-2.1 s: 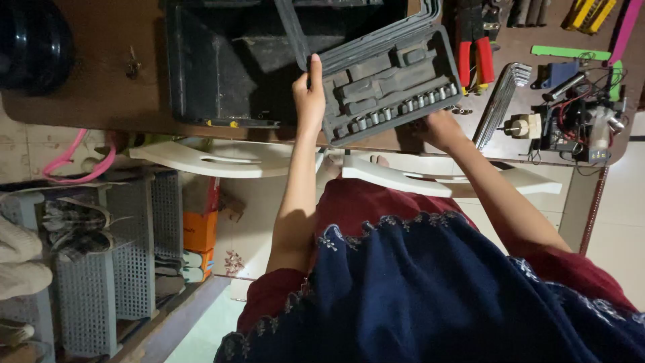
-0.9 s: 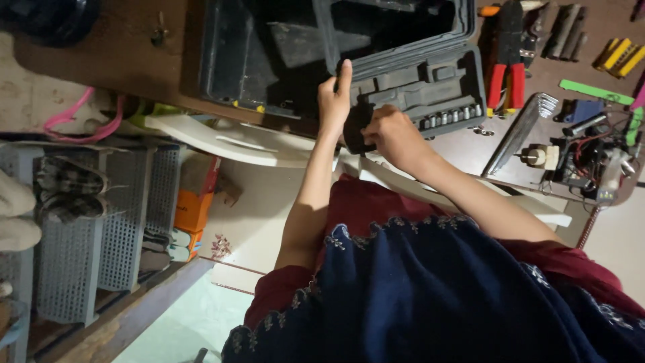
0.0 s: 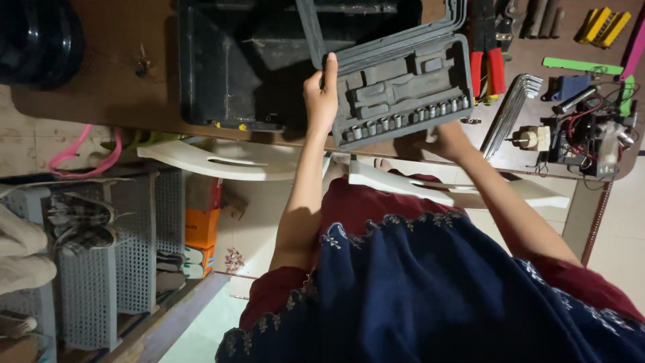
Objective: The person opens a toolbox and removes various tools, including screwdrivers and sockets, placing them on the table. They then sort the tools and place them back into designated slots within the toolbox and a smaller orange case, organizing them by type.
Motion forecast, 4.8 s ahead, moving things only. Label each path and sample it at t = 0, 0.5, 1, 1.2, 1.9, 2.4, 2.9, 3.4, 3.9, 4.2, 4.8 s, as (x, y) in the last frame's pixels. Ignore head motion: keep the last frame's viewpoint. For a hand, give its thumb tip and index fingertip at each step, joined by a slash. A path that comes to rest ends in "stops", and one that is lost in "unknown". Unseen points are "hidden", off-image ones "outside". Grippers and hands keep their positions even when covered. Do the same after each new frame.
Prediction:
grey socket set case: (391, 61) (381, 59) (384, 56) (382, 55) (229, 42) (141, 22) (142, 29) (157, 25) outside outside (290, 23)
small metal socket: (431, 135) (398, 132) (336, 138) (337, 143) (220, 114) (147, 93) (147, 94) (155, 94) (169, 86) (213, 78) (239, 87)
small metal socket: hidden hidden hidden hidden hidden (271, 109) (271, 109) (271, 109) (289, 57) (263, 39) (295, 79)
left hand: (332, 62)/(333, 93) (323, 65)/(327, 94) (325, 69)/(328, 96) (325, 69)/(327, 99) (150, 49)/(178, 86) (60, 43)/(108, 52) (70, 48)/(102, 79) (75, 43)/(121, 70) (98, 21)/(138, 56) outside/(199, 36) (235, 5)/(239, 46)
right hand: (418, 145)/(427, 138) (408, 139)/(396, 128) (342, 143)/(333, 138) (347, 141)/(339, 143) (369, 7)/(368, 4) (293, 61)/(291, 51) (274, 53)/(273, 44) (272, 97)/(273, 94) (289, 70)/(280, 67) (272, 49)/(269, 39) (306, 83)/(302, 81)

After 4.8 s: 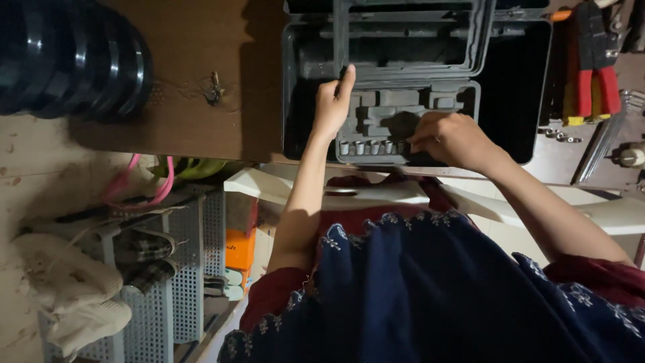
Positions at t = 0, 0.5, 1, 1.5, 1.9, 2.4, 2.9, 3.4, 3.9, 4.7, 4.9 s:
grey socket set case: (407, 89) (419, 89) (436, 67) (434, 60) (427, 52) (480, 68) (381, 56) (286, 83) (328, 46) (326, 62) (333, 46)
small metal socket: (345, 148) (352, 148) (369, 149) (370, 148) (366, 142) (418, 149) (365, 152) (278, 167) (313, 139) (307, 154) (301, 136)
small metal socket: (411, 144) (420, 150) (449, 131) (451, 125) hidden hidden hidden hidden hidden hidden hidden
left hand: (352, 72)/(344, 107) (362, 70)/(354, 106) (357, 66)/(355, 103) (355, 64)/(359, 100) (348, 63)/(360, 83) (410, 70)/(407, 104) (321, 92)/(342, 106) (233, 116)/(254, 130) (263, 77)/(287, 97) (262, 85)/(279, 119) (262, 61)/(275, 94)
right hand: (421, 147)/(416, 144) (430, 148)/(435, 131) (458, 135)/(468, 149) (454, 131)/(468, 138) (538, 115)/(534, 109) (608, 153)/(602, 143) (541, 49)/(544, 36) (362, 6)/(359, 1) (438, 77)/(443, 68) (382, 110)/(378, 102) (382, 116)/(374, 107)

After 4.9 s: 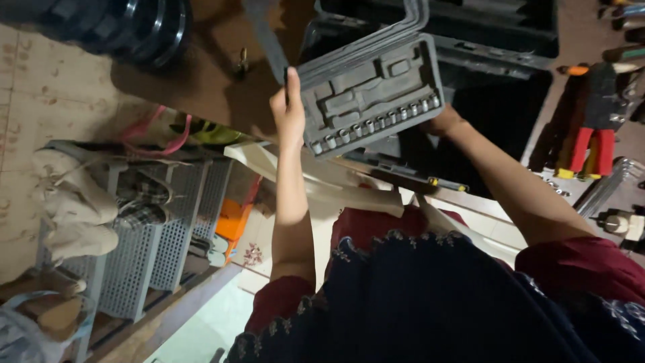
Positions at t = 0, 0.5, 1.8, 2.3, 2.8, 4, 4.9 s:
grey socket set case: (361, 69) (361, 61) (619, 116) outside outside (601, 126) (613, 111)
small metal socket: (317, 147) (321, 159) (533, 173) hidden hidden (518, 176) (515, 172)
yellow screwdriver bit holder: hidden hidden outside outside (593, 138) (540, 145) (545, 134)
left hand: (292, 73)/(299, 105) (294, 69)/(300, 82) (563, 113)/(524, 120) (589, 119)/(546, 119) (625, 128)/(576, 120) (565, 134)/(528, 127) (570, 122)/(527, 118)
right hand: (398, 137)/(392, 128) (470, 104)/(462, 86) outside outside (588, 149)/(596, 135) outside (626, 151)/(630, 134)

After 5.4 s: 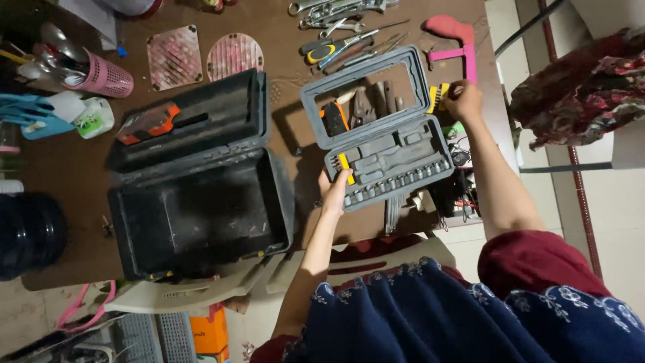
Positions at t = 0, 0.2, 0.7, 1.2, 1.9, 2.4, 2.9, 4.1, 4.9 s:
grey socket set case: (378, 135) (376, 136) (380, 128) (387, 133) (387, 132) (350, 135) (353, 142) (372, 138) (365, 129)
small metal socket: (348, 201) (347, 201) hidden hidden hidden hidden (331, 210) (340, 203) (332, 197)
yellow screwdriver bit holder: (346, 168) (345, 169) (351, 168) hidden hidden (323, 172) (325, 180) (338, 172) (327, 166)
yellow screwdriver bit holder: (443, 96) (441, 99) (398, 142) (352, 166) (337, 169) (328, 171) (330, 178) (343, 172) (333, 164)
yellow screwdriver bit holder: (432, 99) (432, 99) (432, 99) (432, 99) (432, 99) (432, 99) (432, 113) (372, 154) (367, 144)
left hand: (353, 168)/(337, 160) (353, 167)/(335, 160) (339, 146)/(333, 155) (333, 164)/(350, 165) (331, 155)/(337, 154) (318, 157)/(313, 161) (321, 162)/(309, 172) (327, 160)/(327, 159) (313, 151)/(317, 152)
right hand: (445, 98)/(453, 85) (437, 106)/(450, 92) (406, 140)/(409, 132) (345, 175)/(349, 165) (355, 173)/(348, 156) (449, 117)/(450, 106) (430, 114)/(447, 104) (379, 152)/(376, 153) (425, 104)/(436, 91)

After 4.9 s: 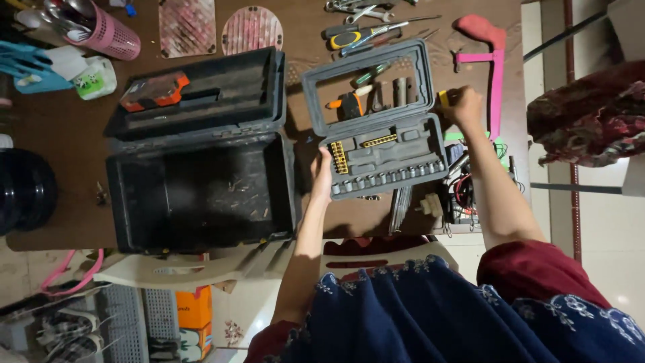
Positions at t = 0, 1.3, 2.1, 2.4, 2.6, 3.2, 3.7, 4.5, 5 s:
grey socket set case: (379, 125) (386, 136) (396, 125) (407, 123) (412, 125) (409, 125) (411, 126) (412, 130) (417, 131)
small metal socket: (337, 190) (341, 194) (360, 194) stops
yellow screwdriver bit holder: (336, 158) (347, 161) (361, 159) (366, 158) (368, 159) (362, 157) (364, 157) (365, 159) (368, 160)
yellow screwdriver bit holder: (343, 156) (353, 161) (367, 158) (372, 158) (374, 158) (368, 156) (370, 156) (372, 159) (374, 160)
yellow screwdriver bit holder: (379, 140) (383, 147) (399, 137) (409, 131) (411, 137) (408, 132) (407, 136) (410, 139) (412, 141)
yellow screwdriver bit holder: (444, 99) (388, 151) (400, 144) (409, 139) (411, 145) (410, 139) (407, 144) (410, 147) (413, 147)
left hand: (324, 142)/(326, 143) (338, 149)/(341, 145) (349, 149)/(352, 144) (355, 145)/(352, 138) (356, 144)/(352, 138) (351, 139)/(351, 136) (353, 142)/(355, 137) (357, 142)/(356, 138) (358, 147)/(362, 140)
right hand: (439, 107)/(452, 95) (401, 148)/(391, 144) (384, 144)/(401, 123) (389, 144)/(401, 132) (409, 148)/(410, 138) (425, 135)/(422, 137) (424, 135)/(423, 140) (421, 140)/(419, 138) (431, 146)/(430, 146)

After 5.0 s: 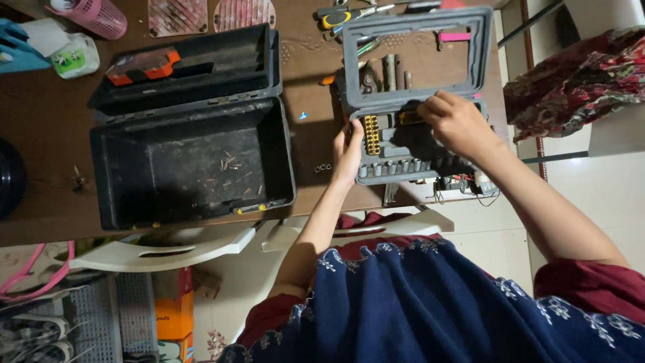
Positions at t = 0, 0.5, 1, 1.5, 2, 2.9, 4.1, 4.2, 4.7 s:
grey socket set case: (417, 103) (410, 104) (400, 120) (409, 122) (421, 118) (421, 122) (413, 118) (404, 117) (375, 110)
small metal socket: (363, 171) (362, 172) (345, 180) (355, 182) (365, 181) (363, 184) (361, 178) (355, 179) (343, 176)
yellow screwdriver bit holder: (370, 135) (366, 137) (351, 148) (363, 150) (373, 147) (372, 150) (367, 146) (358, 147) (340, 144)
yellow screwdriver bit holder: (376, 134) (372, 136) (357, 148) (369, 149) (379, 147) (379, 149) (373, 145) (364, 147) (346, 143)
yellow screwdriver bit holder: (412, 114) (412, 116) (400, 130) (411, 134) (420, 127) (412, 133) (408, 127) (402, 126) (380, 117)
yellow screwdriver bit holder: (413, 120) (413, 122) (400, 136) (411, 140) (423, 132) (413, 138) (409, 134) (403, 133) (382, 123)
left hand: (361, 120)/(362, 117) (360, 117)/(354, 120) (339, 137)/(350, 135) (354, 138)/(361, 135) (364, 137)/(369, 129) (365, 136)/(363, 134) (358, 128)/(359, 131) (353, 128)/(351, 136) (328, 136)/(336, 137)
right hand: (431, 117)/(429, 119) (452, 99)/(436, 84) (475, 140)/(485, 115) (405, 139)/(469, 77) (406, 135)/(455, 89) (419, 132)/(416, 135) (423, 132)/(421, 123) (438, 135)/(440, 122) (541, 177)/(545, 172)

